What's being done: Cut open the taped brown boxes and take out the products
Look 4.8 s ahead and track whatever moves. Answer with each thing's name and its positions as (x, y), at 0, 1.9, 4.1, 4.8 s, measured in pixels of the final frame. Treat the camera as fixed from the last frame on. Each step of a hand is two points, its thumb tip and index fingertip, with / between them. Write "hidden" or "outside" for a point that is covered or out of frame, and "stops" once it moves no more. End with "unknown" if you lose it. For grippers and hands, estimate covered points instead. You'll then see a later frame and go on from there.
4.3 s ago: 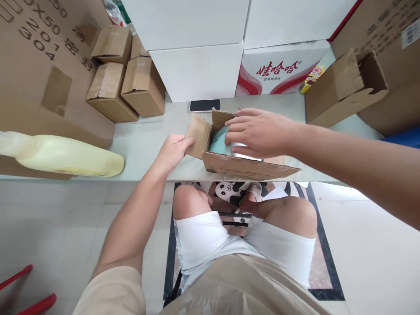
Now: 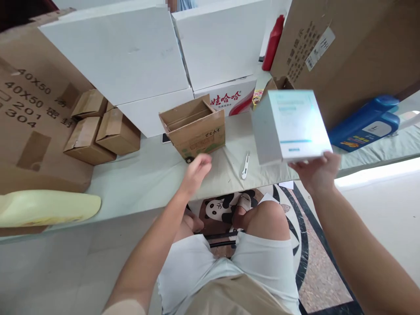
brown cardboard box with green print: (195, 129) (195, 129) hidden (264, 89)
light blue and white product box: (291, 127) (263, 93) hidden hidden
left hand: (211, 163)/(210, 165) (192, 187)/(192, 195) stops
right hand: (318, 147)/(297, 140) (273, 106)/(266, 110) unknown

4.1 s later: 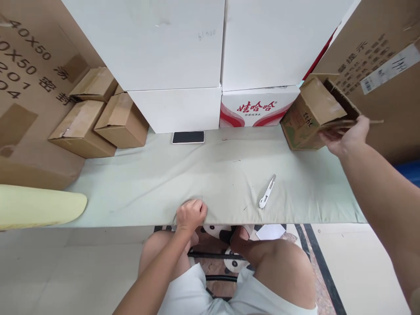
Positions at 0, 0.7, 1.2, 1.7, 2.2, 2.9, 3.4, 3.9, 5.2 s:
small taped brown cardboard box: (122, 121) (122, 121) (122, 121) (122, 121) (126, 128) (168, 182) (217, 199) (218, 202) (209, 208)
white utility knife: (267, 192) (267, 192) (267, 192) (267, 192) (267, 192) (267, 192) (282, 193) (301, 202) (214, 216)
left hand: (200, 203)/(199, 211) (199, 205)/(200, 213) (203, 208)/(203, 213) (127, 130)/(113, 124) (133, 138)/(116, 129) (159, 217)/(147, 195) (204, 230)/(191, 209) (199, 223)/(189, 215) (194, 239)/(190, 213)

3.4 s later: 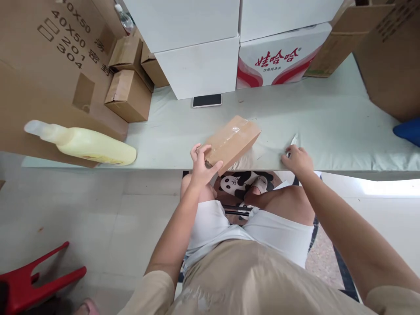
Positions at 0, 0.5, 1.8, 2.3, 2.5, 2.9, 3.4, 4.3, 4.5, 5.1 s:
white utility knife: (291, 145) (305, 141) (226, 140) (235, 137) (241, 131) (256, 117) (261, 110) (293, 99) (305, 114) (279, 141)
left hand: (221, 163)/(211, 148) (218, 158)/(210, 152) (214, 165)/(210, 152) (215, 164)/(211, 151) (215, 163)/(211, 151) (214, 164)/(210, 151) (215, 164)/(211, 151) (212, 165)/(209, 151) (212, 164)/(209, 151) (210, 141)/(210, 131)
right hand: (283, 156)/(285, 151) (305, 140)/(294, 134) (213, 141)/(228, 146) (222, 135)/(237, 142) (229, 127)/(242, 135) (246, 111)/(257, 123) (250, 106)/(258, 117) (287, 89)/(294, 102) (299, 110)/(300, 117) (284, 140)/(277, 137)

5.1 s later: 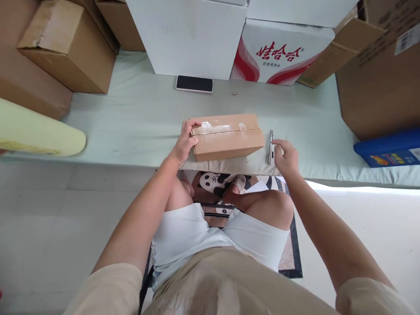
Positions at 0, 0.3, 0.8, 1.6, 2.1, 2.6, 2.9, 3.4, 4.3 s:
small taped brown cardboard box: (226, 136) (226, 137) (225, 150) (233, 153) (222, 153) (236, 146) (226, 147) (224, 151) (221, 145)
white utility knife: (272, 147) (279, 143) stops
left hand: (198, 138)/(200, 125) (194, 141)/(189, 133) (202, 165)/(206, 149) (225, 156)/(214, 163) (229, 144)/(217, 147) unknown
right hand: (276, 147)/(269, 142) (264, 141)/(257, 138) (260, 162)/(242, 160) (269, 173)/(263, 171) (260, 173)/(256, 169) (266, 165)/(262, 159) (263, 166)/(258, 158) (247, 170)/(254, 154) (238, 162)/(248, 147)

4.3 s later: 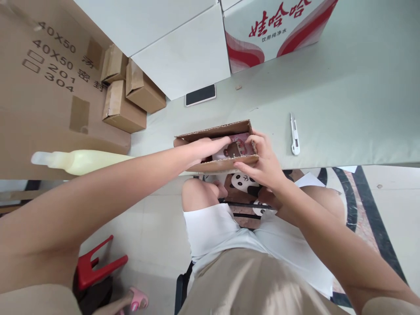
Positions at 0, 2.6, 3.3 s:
small taped brown cardboard box: (218, 149) (289, 90) (289, 90)
pink cartoon product box: (232, 149) (197, 160) (233, 160)
left hand: (232, 141)/(224, 149) (182, 154)/(192, 154) (200, 173)/(210, 141)
right hand: (235, 163)/(243, 145) (289, 142)/(345, 103) (233, 169)/(238, 146)

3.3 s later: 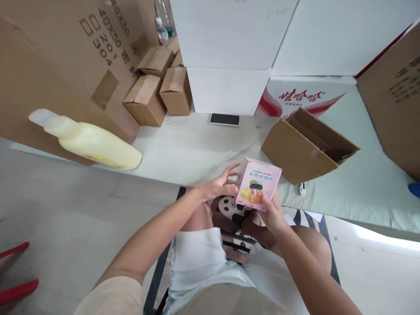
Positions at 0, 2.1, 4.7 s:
pink cartoon product box: (258, 185) (339, 112) hidden
left hand: (243, 189)/(241, 162) (233, 177)/(229, 185) (233, 180)/(230, 184)
right hand: (262, 193)/(263, 174) (342, 115)/(340, 116) (347, 105)/(339, 112)

